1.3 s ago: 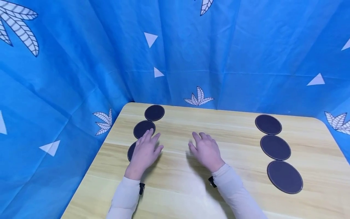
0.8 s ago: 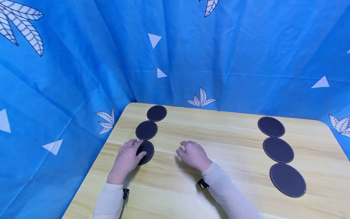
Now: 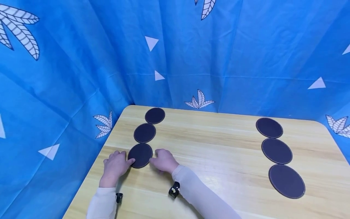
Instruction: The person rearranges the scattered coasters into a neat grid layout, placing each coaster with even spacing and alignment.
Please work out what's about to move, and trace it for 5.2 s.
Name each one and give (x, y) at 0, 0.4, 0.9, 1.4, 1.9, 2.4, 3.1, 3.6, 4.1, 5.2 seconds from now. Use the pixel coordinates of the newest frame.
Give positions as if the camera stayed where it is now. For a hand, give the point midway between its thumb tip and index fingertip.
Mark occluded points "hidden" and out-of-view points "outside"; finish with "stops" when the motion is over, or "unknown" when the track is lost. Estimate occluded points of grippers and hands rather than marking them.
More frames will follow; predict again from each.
round black coaster: (140, 156) (140, 155) (141, 157) (143, 156) (147, 152) (151, 150) (161, 145) (168, 143) (176, 142) (180, 140)
left hand: (127, 159) (130, 158) (129, 158) (127, 156) (130, 152) (135, 149) (145, 142) (153, 139) (161, 137) (166, 136)
right hand: (150, 159) (147, 157) (148, 158) (151, 155) (156, 153) (161, 150) (170, 146) (177, 144) (184, 143) (189, 141)

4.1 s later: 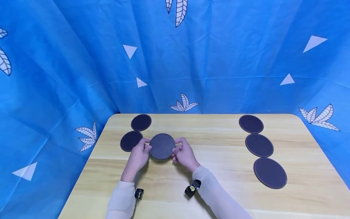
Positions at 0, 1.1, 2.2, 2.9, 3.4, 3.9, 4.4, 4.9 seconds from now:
round black coaster: (162, 147) (167, 145) (182, 136) (191, 132) (198, 130) (202, 127) (205, 126) (208, 126)
left hand: (148, 144) (153, 142) (170, 132) (179, 127) (185, 126) (189, 123) (193, 124) (196, 126)
right hand: (172, 147) (176, 145) (192, 137) (201, 134) (208, 131) (212, 128) (215, 127) (217, 127)

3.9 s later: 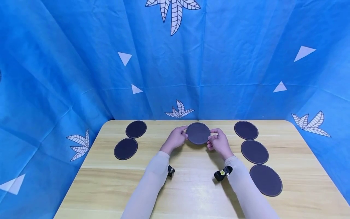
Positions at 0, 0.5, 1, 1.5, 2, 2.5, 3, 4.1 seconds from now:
round black coaster: (198, 134) (201, 133) (204, 133) stops
left hand: (185, 130) (189, 131) (192, 133) (194, 133) (194, 132) (195, 132) (194, 134) (165, 139)
right hand: (208, 135) (210, 133) (212, 134) (214, 136) (212, 136) (214, 133) (203, 133) (180, 137)

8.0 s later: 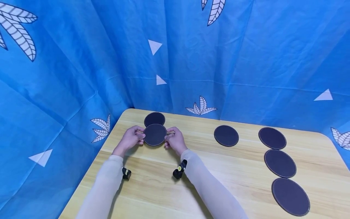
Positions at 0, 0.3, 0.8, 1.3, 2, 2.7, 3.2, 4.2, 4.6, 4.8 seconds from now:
round black coaster: (155, 134) (160, 134) (170, 132) (181, 131) (193, 132) (199, 131) (202, 131) (207, 132) stops
left hand: (141, 133) (146, 132) (157, 130) (168, 131) (181, 130) (187, 129) (190, 129) (196, 129) stops
right hand: (163, 135) (168, 134) (179, 133) (189, 132) (200, 131) (201, 132) (204, 133) (213, 133) stops

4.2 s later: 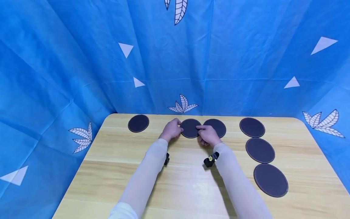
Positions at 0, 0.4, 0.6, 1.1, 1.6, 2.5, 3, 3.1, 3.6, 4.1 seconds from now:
round black coaster: (138, 123) (138, 123) (138, 123) (138, 123) (138, 123) (141, 124) (144, 124) (145, 124) (150, 124) (158, 124)
left hand: (179, 127) (180, 126) (180, 125) (165, 127) (135, 123) (130, 125) (132, 127) (132, 127) (137, 126) (146, 127)
right hand: (196, 129) (195, 129) (195, 128) (174, 128) (149, 126) (145, 126) (149, 124) (150, 124) (156, 125) (165, 126)

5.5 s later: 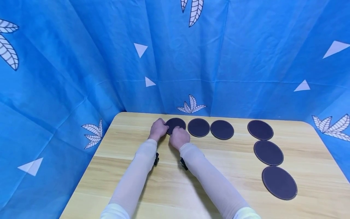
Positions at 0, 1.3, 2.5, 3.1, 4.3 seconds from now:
left hand: (164, 126) (166, 126) (174, 123) (198, 135) (261, 181)
right hand: (173, 133) (175, 132) (187, 131) (211, 135) (290, 175)

